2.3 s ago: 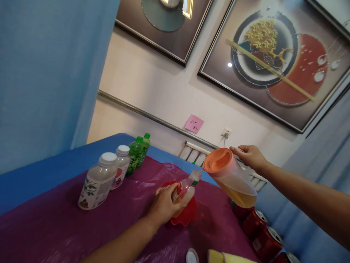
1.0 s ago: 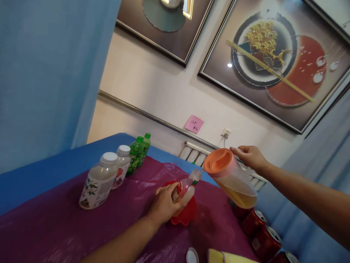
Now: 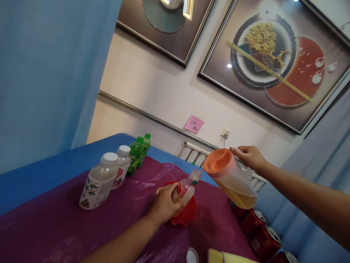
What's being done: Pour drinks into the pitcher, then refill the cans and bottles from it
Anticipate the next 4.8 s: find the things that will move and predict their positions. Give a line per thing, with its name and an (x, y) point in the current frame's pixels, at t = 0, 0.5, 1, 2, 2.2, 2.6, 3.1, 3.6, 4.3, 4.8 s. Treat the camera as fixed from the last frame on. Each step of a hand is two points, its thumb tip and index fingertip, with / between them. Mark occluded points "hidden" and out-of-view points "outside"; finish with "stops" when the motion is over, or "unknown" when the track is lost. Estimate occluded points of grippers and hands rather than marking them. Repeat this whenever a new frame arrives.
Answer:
right hand: (229, 148)/(245, 156) (229, 148)/(245, 156) (228, 148)/(245, 156) (229, 149)/(245, 157) (228, 149)/(244, 157) (227, 149)/(243, 157) (227, 149)/(242, 158) (225, 147)/(238, 156) stops

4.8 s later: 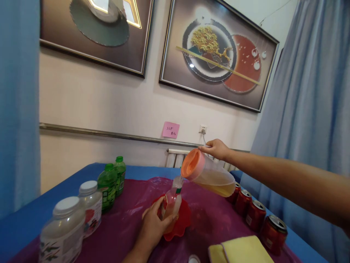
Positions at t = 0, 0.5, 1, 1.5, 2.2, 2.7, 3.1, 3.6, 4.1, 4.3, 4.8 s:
clear pitcher with orange lid: (208, 173) (209, 173) (208, 173) (208, 174) (209, 173) (209, 175) (209, 175) (206, 179) (210, 200) (213, 201) (216, 198)
right hand: (197, 148)/(210, 152) (197, 148)/(210, 152) (197, 148)/(211, 152) (197, 149)/(210, 152) (198, 148)/(211, 152) (197, 149)/(211, 152) (197, 150)/(210, 153) (202, 153)/(215, 158) (225, 176)/(230, 190) (228, 179)/(231, 192) outside/(207, 247)

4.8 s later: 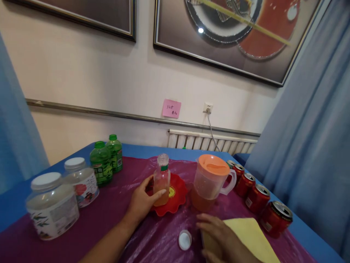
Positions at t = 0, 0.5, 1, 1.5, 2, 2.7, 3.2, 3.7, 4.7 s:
clear bottle with green neck label: (161, 181) (160, 182) (165, 187) (166, 190) stops
white bottle cap: (185, 240) (181, 243) (178, 165) (175, 170) (176, 172) (176, 171) (177, 171) (177, 172) (176, 174)
left hand: (164, 189)/(158, 176) (163, 190)/(156, 177) (164, 201)/(161, 179) (166, 203)/(162, 180) (169, 204)/(163, 181) (166, 204)/(162, 181) (167, 203)/(162, 180) (167, 203)/(162, 180) (169, 205)/(163, 180)
right hand: (205, 253)/(196, 226) (179, 249)/(169, 233) (177, 169)/(181, 163) (174, 175)/(176, 165) (171, 176)/(177, 167) (177, 171)/(177, 162) (178, 173)/(177, 162) (181, 173)/(177, 163) (174, 178)/(174, 167)

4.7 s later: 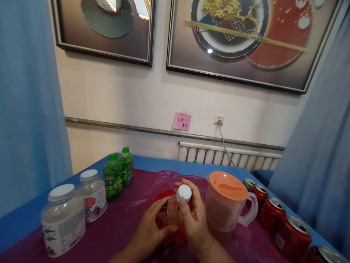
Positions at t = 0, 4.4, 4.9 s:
clear bottle with green neck label: (175, 212) (238, 172) (238, 172)
white bottle cap: (184, 193) (240, 163) (240, 163)
bottle with white leaf-print label: (63, 223) (126, 190) (172, 203)
white bottle cap: (62, 191) (155, 194) (195, 211)
left hand: (177, 229)/(171, 197) (172, 218)/(175, 211) (162, 211)/(167, 190)
right hand: (181, 198)/(182, 184) (145, 203)/(157, 184) (187, 216)/(196, 203)

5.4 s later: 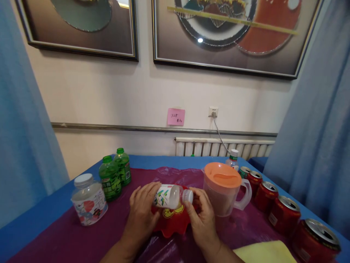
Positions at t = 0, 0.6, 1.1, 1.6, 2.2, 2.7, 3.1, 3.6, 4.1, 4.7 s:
clear pitcher with orange lid: (221, 191) (221, 191) (221, 191) (221, 191) (221, 191) (220, 194) (216, 185) (211, 172) (204, 175) (204, 173)
bottle with white leaf-print label: (166, 196) (165, 196) (165, 195) (157, 187) (168, 195) (169, 196) (171, 197) (171, 199) stops
white bottle cap: (188, 197) (187, 197) (189, 198) (167, 238) outside stops
left hand: (157, 205)/(161, 186) (158, 204)/(161, 186) (157, 204)/(160, 186) (164, 198)/(156, 185) (172, 209)/(166, 190) (171, 211)/(167, 191) (171, 213)/(168, 194) (172, 216)/(168, 196) (174, 217)/(169, 198) (173, 219)/(169, 200)
right hand: (187, 201)/(189, 190) (188, 205)/(186, 189) (188, 205)/(189, 189) (161, 250)/(169, 235) outside/(192, 258) (243, 185)/(241, 194) unknown

